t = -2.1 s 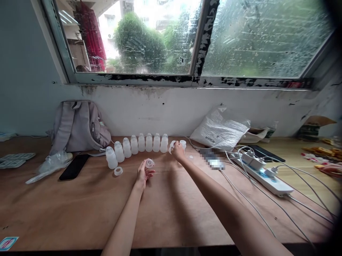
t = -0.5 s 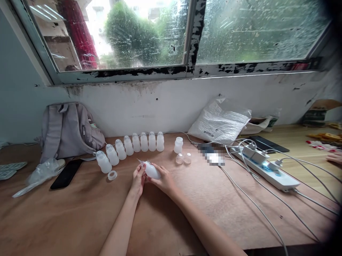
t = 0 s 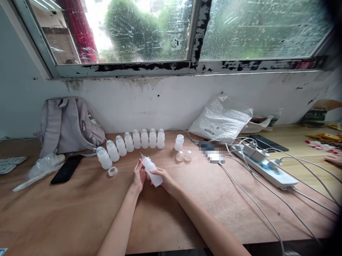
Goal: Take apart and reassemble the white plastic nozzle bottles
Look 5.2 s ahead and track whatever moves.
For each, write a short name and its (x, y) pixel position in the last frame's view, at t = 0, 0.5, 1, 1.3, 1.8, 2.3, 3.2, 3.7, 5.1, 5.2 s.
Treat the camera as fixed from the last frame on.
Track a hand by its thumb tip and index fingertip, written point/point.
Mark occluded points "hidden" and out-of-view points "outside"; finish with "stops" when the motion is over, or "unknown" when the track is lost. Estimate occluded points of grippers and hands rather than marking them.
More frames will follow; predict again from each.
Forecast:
white plastic bottle: (154, 175) (154, 175) (155, 176) (157, 175) (157, 175) (156, 175) (154, 183) (155, 182) (160, 179) (159, 179)
screw collar with pointed nozzle: (145, 161) (145, 161) (146, 162) (147, 163) (147, 162) (146, 164) (142, 169) (142, 169) (164, 165) (164, 165)
left hand: (142, 160)/(147, 161) (143, 160)/(148, 159) (140, 159)/(149, 159) (142, 160)/(148, 159) (143, 160)/(148, 159) (149, 162)/(150, 160) (146, 169)/(148, 167) (148, 169)/(149, 168) (162, 170)/(163, 167) (161, 170)/(164, 170)
right hand: (152, 170)/(149, 173) (151, 171)/(148, 172) (152, 171)/(149, 173) (154, 172)/(150, 172) (154, 170)/(151, 173) (150, 175)/(152, 172) (149, 179)/(148, 183) (153, 175)/(149, 184) (179, 152)/(178, 152) (179, 152)/(175, 153)

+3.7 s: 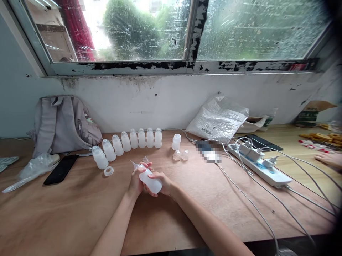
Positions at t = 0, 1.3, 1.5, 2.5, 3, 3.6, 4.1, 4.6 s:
screw collar with pointed nozzle: (139, 169) (161, 164) (161, 164) (162, 163) (162, 163) (164, 171) (161, 175) (160, 177)
clear dome cap: (177, 156) (172, 153) (171, 154) (164, 158) (164, 160) (169, 170) (166, 175) (165, 177)
left hand: (144, 169)/(145, 167) (158, 170)/(160, 167) (158, 170)/(161, 169) (158, 169)/(162, 169) (158, 168)/(161, 168) (152, 166)/(152, 165) (142, 163)/(143, 163) (140, 165)/(142, 168)
right hand: (150, 175)/(145, 184) (176, 151)/(175, 151) (176, 151)/(173, 152) (166, 156)/(164, 157) (170, 153)/(164, 156) (166, 157)/(162, 166) (165, 157)/(159, 169) (162, 158)/(158, 171)

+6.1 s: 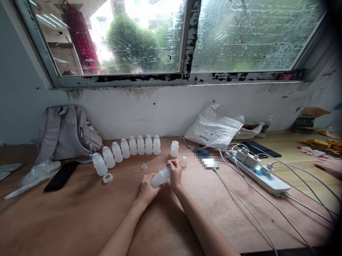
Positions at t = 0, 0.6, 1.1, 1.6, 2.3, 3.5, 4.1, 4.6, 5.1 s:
white plastic bottle: (159, 179) (153, 173) (164, 149) stops
screw collar with pointed nozzle: (167, 173) (160, 165) (165, 142) stops
white screw ring: (108, 178) (108, 178) (108, 178) (108, 178) (108, 178) (137, 175) (149, 175) (152, 173) (153, 176)
clear pointed nozzle: (144, 166) (144, 166) (144, 166) (144, 166) (144, 166) (165, 170) (166, 173) (155, 174) (156, 177)
clear dome cap: (169, 171) (162, 163) (166, 139) stops
left hand: (163, 184)/(159, 178) (155, 178)/(149, 169) (150, 177)/(149, 170) (151, 177)/(153, 176) (149, 177)/(153, 176) (137, 174)/(138, 169) (150, 179)/(151, 180) (154, 177)/(153, 174) (152, 177)/(152, 172)
right hand: (170, 160)/(169, 163) (164, 160)/(163, 159) (165, 141)/(165, 139) (165, 138)/(166, 138) (150, 161)/(150, 156) (163, 169)/(164, 166) (165, 174)/(163, 169) (158, 178)/(154, 173) (156, 178)/(157, 175)

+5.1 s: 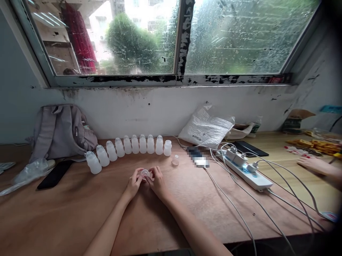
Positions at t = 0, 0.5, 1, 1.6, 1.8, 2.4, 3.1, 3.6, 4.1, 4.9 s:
left hand: (143, 174)/(144, 170) (145, 176)/(145, 172) (146, 179)/(145, 175) (145, 175)/(147, 173) (146, 170)/(148, 170) (149, 170)/(148, 172) (151, 171)/(150, 172) (149, 172)/(150, 168) stops

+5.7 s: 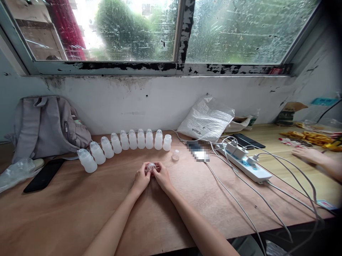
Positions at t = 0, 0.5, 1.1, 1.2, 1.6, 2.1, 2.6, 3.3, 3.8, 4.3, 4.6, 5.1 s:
white plastic bottle: (167, 143) (167, 143) (167, 143) (167, 143) (167, 143) (167, 143) (167, 143) (167, 143) (167, 143) (167, 143) (166, 144) (156, 161)
clear pointed nozzle: (151, 166) (152, 167) (154, 168) (154, 168) (155, 169) (155, 170) (151, 169) (151, 166) (150, 170) (148, 168) (147, 168) (144, 165)
left hand: (151, 170)/(151, 165) (150, 171)/(153, 165) (151, 173)/(155, 165) (152, 173)/(155, 165) (152, 175)/(156, 166) (152, 173)/(155, 165) (149, 170)/(152, 164) (152, 168)/(147, 160) (154, 172)/(149, 169) (152, 170)/(146, 169) (151, 168)/(145, 168) (147, 165)/(142, 166)
right hand: (153, 169)/(152, 165) (153, 170)/(152, 165) (154, 168)/(155, 168) (154, 168)/(155, 168) (155, 169)/(155, 169) (155, 169)/(154, 167) (153, 169)/(151, 165) (157, 168)/(154, 164) (158, 171)/(154, 165) (169, 146)/(169, 135) (166, 143)/(166, 140) (155, 161)/(159, 151)

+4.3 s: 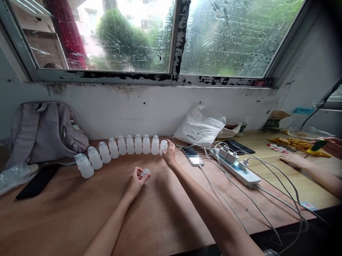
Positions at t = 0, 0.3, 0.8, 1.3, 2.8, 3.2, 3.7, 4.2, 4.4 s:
white plastic bottle: (164, 148) (163, 149) (152, 165) (149, 163) (150, 167) (151, 167) (150, 167) stops
white screw ring: (146, 173) (145, 172) (142, 170) (135, 166) (138, 167) (139, 167) (138, 167) (137, 168) (136, 169)
clear pointed nozzle: (145, 173) (143, 172) (141, 170) (132, 167) hidden hidden hidden hidden hidden
left hand: (149, 174)/(143, 173) (148, 173)/(142, 172) (143, 169)/(139, 170) (132, 163)/(134, 167) (135, 165)/(135, 165) (136, 166)/(136, 164) (136, 165)/(135, 167) (135, 164)/(135, 170) (135, 164)/(135, 170)
right hand: (165, 151)/(166, 141) (162, 148)/(162, 145) (152, 166)/(156, 155) (149, 170)/(152, 162) (153, 167)/(154, 162) (154, 167)/(154, 162) (153, 167)/(154, 162) (151, 168)/(153, 163) (150, 170)/(152, 163)

